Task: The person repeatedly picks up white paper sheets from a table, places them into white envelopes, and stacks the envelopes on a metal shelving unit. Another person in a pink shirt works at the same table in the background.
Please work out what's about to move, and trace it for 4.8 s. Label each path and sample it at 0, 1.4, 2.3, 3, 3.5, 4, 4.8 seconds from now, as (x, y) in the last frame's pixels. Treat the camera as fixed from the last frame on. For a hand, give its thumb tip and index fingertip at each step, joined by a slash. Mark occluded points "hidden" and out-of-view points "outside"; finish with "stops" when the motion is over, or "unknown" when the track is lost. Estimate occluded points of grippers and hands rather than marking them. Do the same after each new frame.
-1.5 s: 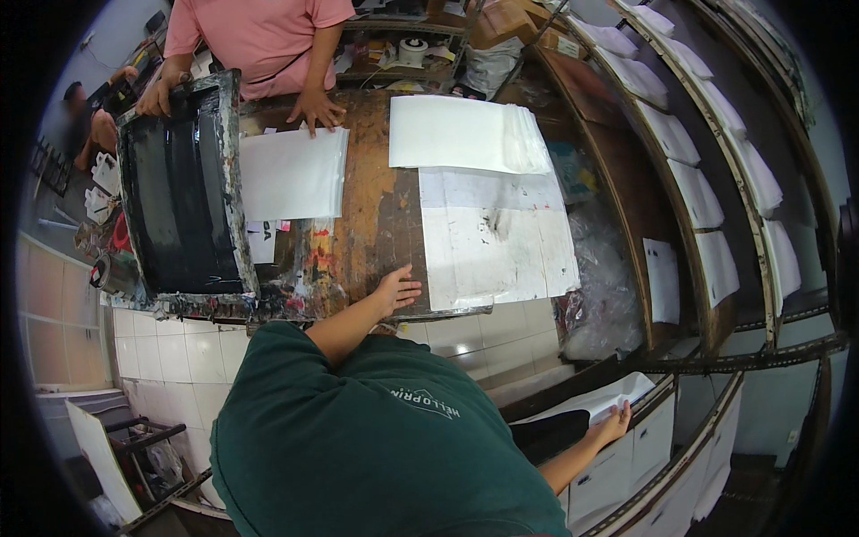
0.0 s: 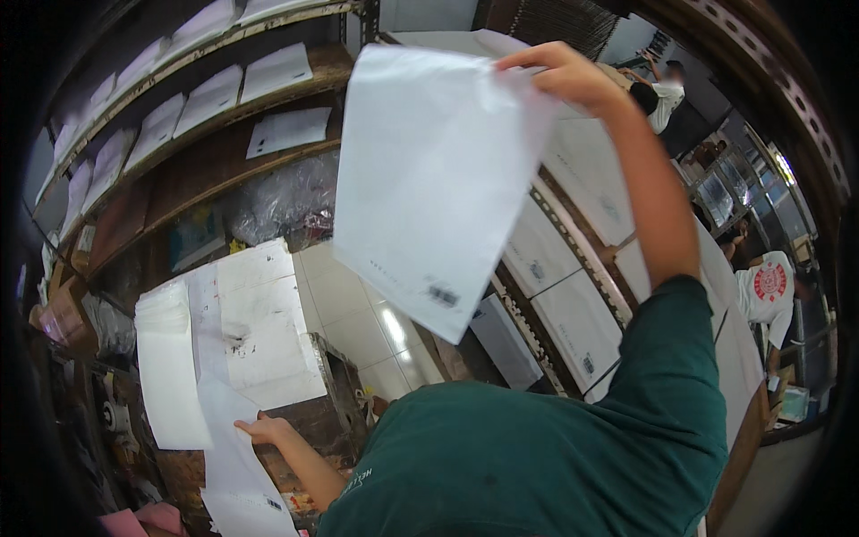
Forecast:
white printed envelope: (436, 181) (579, 167) (608, 181) stops
white printed envelope: (242, 463) (342, 417) (412, 264) (393, 327) (443, 332) (462, 326) (657, 286)
white printed envelope: hidden outside outside outside outside (259, 483) (309, 436)
left hand: (233, 424)/(235, 425) (318, 418)/(319, 402) (298, 287)/(308, 265) (338, 423)/(352, 419) (295, 477)/(304, 455) (304, 414)/(279, 424) (274, 383)/(260, 380)
right hand: (545, 93)/(503, 74) (654, 159)/(651, 149) (388, 177)/(377, 160) (432, 301)/(422, 285) (450, 282)/(440, 268) (477, 296)/(456, 276) (734, 249)/(725, 235)

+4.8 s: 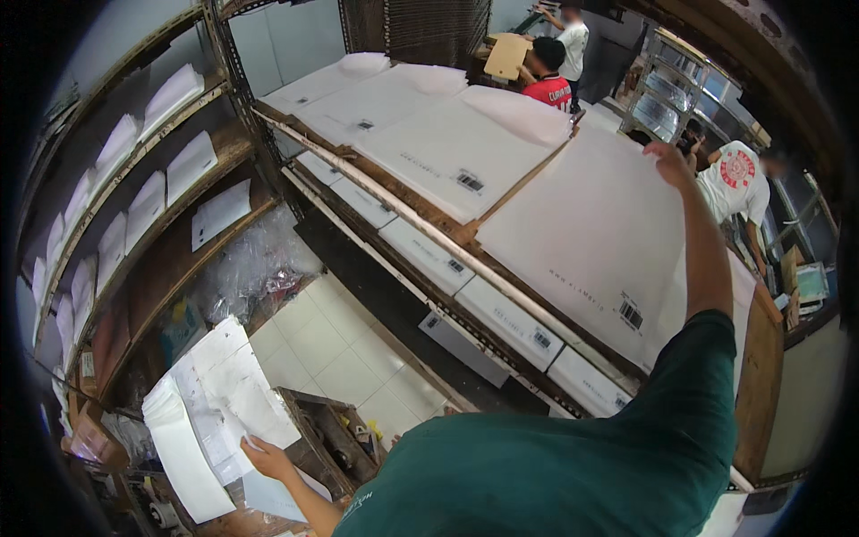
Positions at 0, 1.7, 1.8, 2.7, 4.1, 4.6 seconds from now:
white printed envelope: (597, 235) (561, 244) stops
white printed envelope: (268, 470) (312, 387) (318, 398) (368, 372) (392, 312) (370, 356)
left hand: (253, 436)/(243, 436) (359, 371)/(347, 359) (361, 378)/(345, 364) (322, 446)/(323, 444) (312, 435)/(314, 431) (324, 466)/(316, 473)
right hand: (667, 163)/(651, 152) (354, 324)/(351, 323) (358, 322)/(352, 321) (391, 294)/(379, 285) (381, 323)/(368, 313) (382, 310)/(368, 301)

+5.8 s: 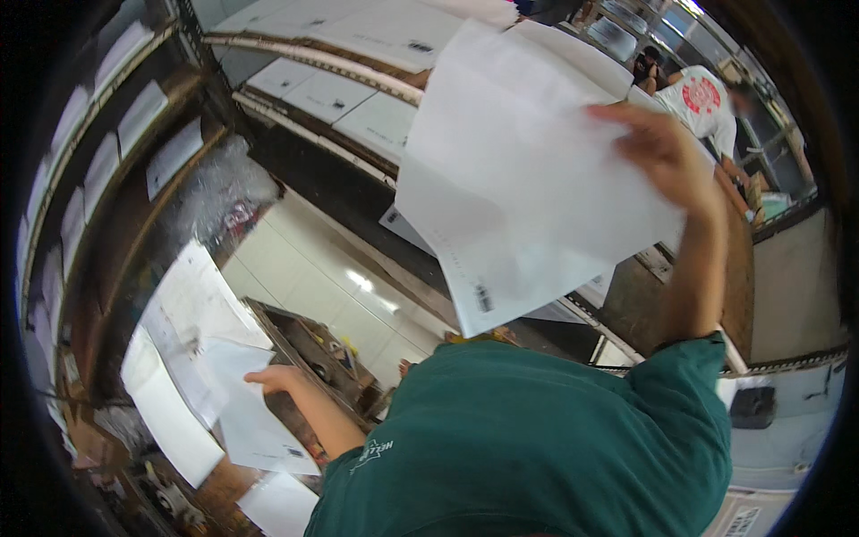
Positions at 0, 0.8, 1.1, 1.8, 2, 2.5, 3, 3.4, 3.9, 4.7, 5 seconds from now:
white printed envelope: (523, 181) (651, 183) (651, 181) (660, 185) stops
white printed envelope: (255, 409) (294, 351) (308, 342) (321, 304) (319, 267) (345, 290) (395, 266) (424, 262) (542, 254) (584, 233) (572, 234)
white printed envelope: (279, 505) (279, 505) (279, 505) (279, 505) (279, 505) (279, 505) (279, 505) (256, 496) (274, 352) (383, 309) (390, 297)
left hand: (246, 375)/(253, 378) (272, 326)/(281, 324) (282, 326)/(288, 316) (295, 305)/(303, 291) (291, 278)/(298, 259) (339, 287)/(344, 267) (286, 444)/(284, 411) (242, 455)/(241, 438) (298, 354)/(292, 353) (377, 354)/(379, 345) (380, 345)/(382, 336)
right hand: (630, 156)/(595, 116) (699, 137)/(693, 127) (696, 133)/(688, 121) (654, 154)/(655, 129) (606, 94)/(589, 60) (365, 245)/(346, 224) (406, 217)/(388, 207) (457, 218)/(441, 209) (610, 212)/(605, 209) (620, 185)/(623, 179) (580, 210)/(583, 192)

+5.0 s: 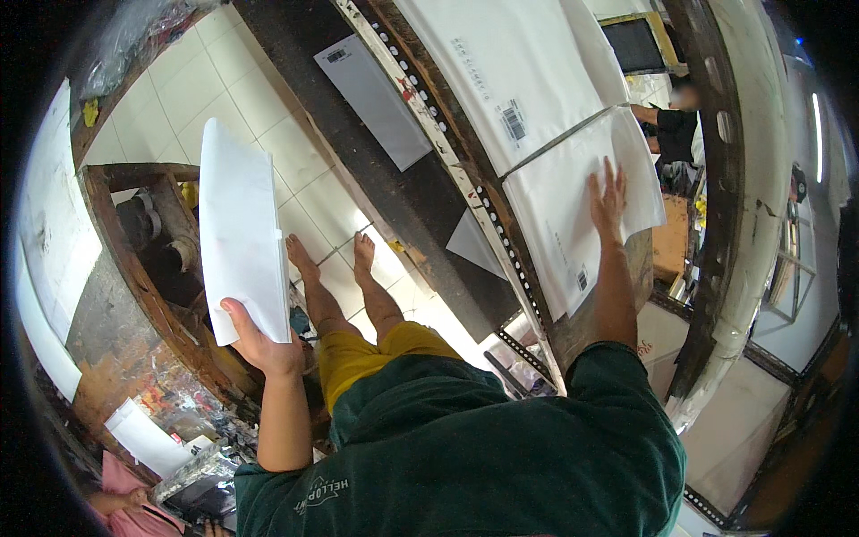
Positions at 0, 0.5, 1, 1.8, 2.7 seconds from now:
white printed envelope: (243, 231) (246, 233) (266, 225) (326, 264) (373, 201)
left hand: (221, 306)/(232, 275) (220, 310)/(234, 276) (220, 307)/(237, 265) (295, 341)/(312, 328) (177, 312)/(190, 301)

